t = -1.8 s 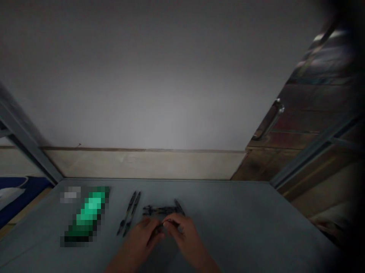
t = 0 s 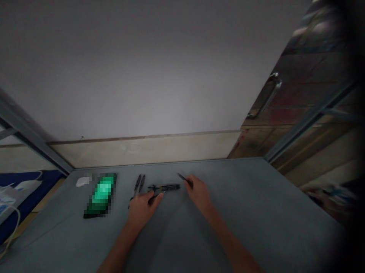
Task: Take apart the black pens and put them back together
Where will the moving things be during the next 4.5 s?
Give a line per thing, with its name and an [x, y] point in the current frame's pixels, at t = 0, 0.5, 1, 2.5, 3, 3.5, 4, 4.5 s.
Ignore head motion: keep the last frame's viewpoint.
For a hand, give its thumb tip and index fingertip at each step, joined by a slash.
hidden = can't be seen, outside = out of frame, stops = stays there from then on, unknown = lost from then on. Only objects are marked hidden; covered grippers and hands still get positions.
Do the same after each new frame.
black pen: [153, 199] [151, 197] [151, 197] [157, 197] [163, 201] [163, 204] [164, 202] [164, 200]
black pen grip section: [185, 179] [180, 185] [181, 185] [174, 190] hidden hidden hidden hidden
left hand: [160, 194]/[154, 204] [158, 192]/[152, 202] [159, 193]/[152, 202] [162, 198]/[158, 202] [166, 204]/[167, 197] [167, 205]/[166, 202] [169, 206]/[168, 198] [166, 203]/[166, 200]
right hand: [185, 181]/[183, 182] [175, 184]/[173, 184] [176, 184]/[173, 184] [171, 191]/[167, 190] [168, 193]/[173, 207] [166, 194]/[171, 207] [168, 192]/[175, 207] [167, 196]/[173, 207]

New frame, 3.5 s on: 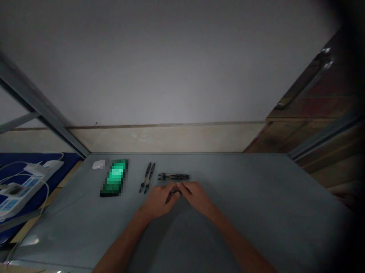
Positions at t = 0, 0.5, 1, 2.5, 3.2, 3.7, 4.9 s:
black pen: [173, 192] [175, 191] [174, 188] [174, 179] [198, 181] [202, 180] [199, 180]
left hand: [178, 193]/[176, 190] [179, 194]/[178, 187] [176, 192]/[176, 189] [168, 177]/[172, 177] [162, 177]/[160, 165] [151, 174]/[146, 164] [159, 179]/[155, 167]
right hand: [177, 183]/[182, 196] [179, 182]/[186, 196] [178, 185]/[184, 195] [183, 177]/[178, 176] [208, 164]/[201, 171] [215, 167]/[212, 179] [211, 167]/[211, 179]

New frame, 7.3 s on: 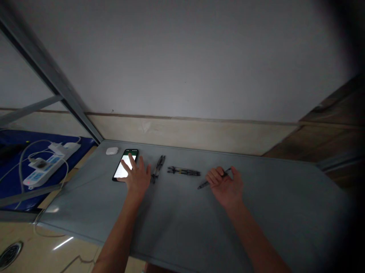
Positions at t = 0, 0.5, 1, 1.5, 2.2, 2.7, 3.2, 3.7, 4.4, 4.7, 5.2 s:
left hand: [149, 165]/[142, 157] [156, 166]/[151, 156] [141, 161]/[132, 152] [135, 163]/[124, 153] [160, 163]/[158, 158] [161, 167]/[158, 163] [152, 160]/[146, 157] [136, 162]/[125, 154] stops

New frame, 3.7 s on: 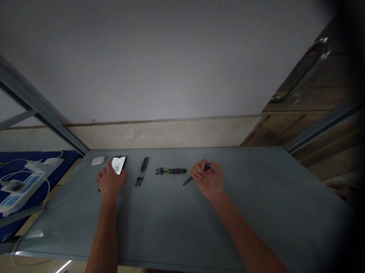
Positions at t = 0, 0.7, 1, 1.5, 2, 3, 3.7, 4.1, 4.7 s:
left hand: [123, 169]/[111, 162] [124, 169]/[110, 161] [124, 169]/[109, 162] [124, 169]/[110, 163] [124, 169]/[110, 164] [123, 170]/[111, 166] [122, 170]/[116, 173] unknown

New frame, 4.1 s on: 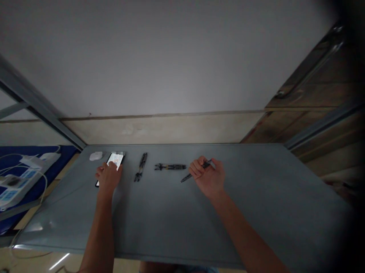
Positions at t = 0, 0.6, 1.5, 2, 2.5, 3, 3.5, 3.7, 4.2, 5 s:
black pen: [197, 171] [196, 171] [193, 173] [197, 169] [194, 171] [193, 173] [188, 169] [183, 165] [161, 166] [140, 163]
right hand: [210, 157]/[207, 165] [210, 158]/[205, 165] [206, 159]/[203, 168] [211, 155]/[206, 164] [208, 156]/[206, 167] [207, 157]/[204, 169] [203, 155]/[197, 161] [199, 155]/[192, 157] [176, 172]/[177, 179] [171, 177]/[175, 186]

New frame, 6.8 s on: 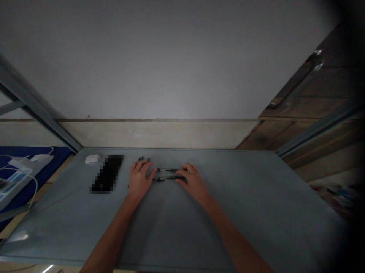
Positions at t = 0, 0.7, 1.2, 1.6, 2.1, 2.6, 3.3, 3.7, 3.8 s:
left hand: [155, 169]/[153, 164] [168, 183]/[169, 180] [168, 184]/[170, 185] [167, 182]/[168, 189] [173, 182]/[171, 183] [174, 183]/[172, 181] [178, 186]/[175, 181] [172, 181]/[171, 179] [172, 182]/[172, 180]
right hand: [177, 179]/[175, 176] [173, 182]/[170, 182] [172, 184]/[170, 183] [175, 182]/[170, 181] [173, 177]/[175, 182] [175, 176]/[172, 175] [176, 174]/[172, 176] [175, 177]/[171, 176] [175, 177]/[172, 179]

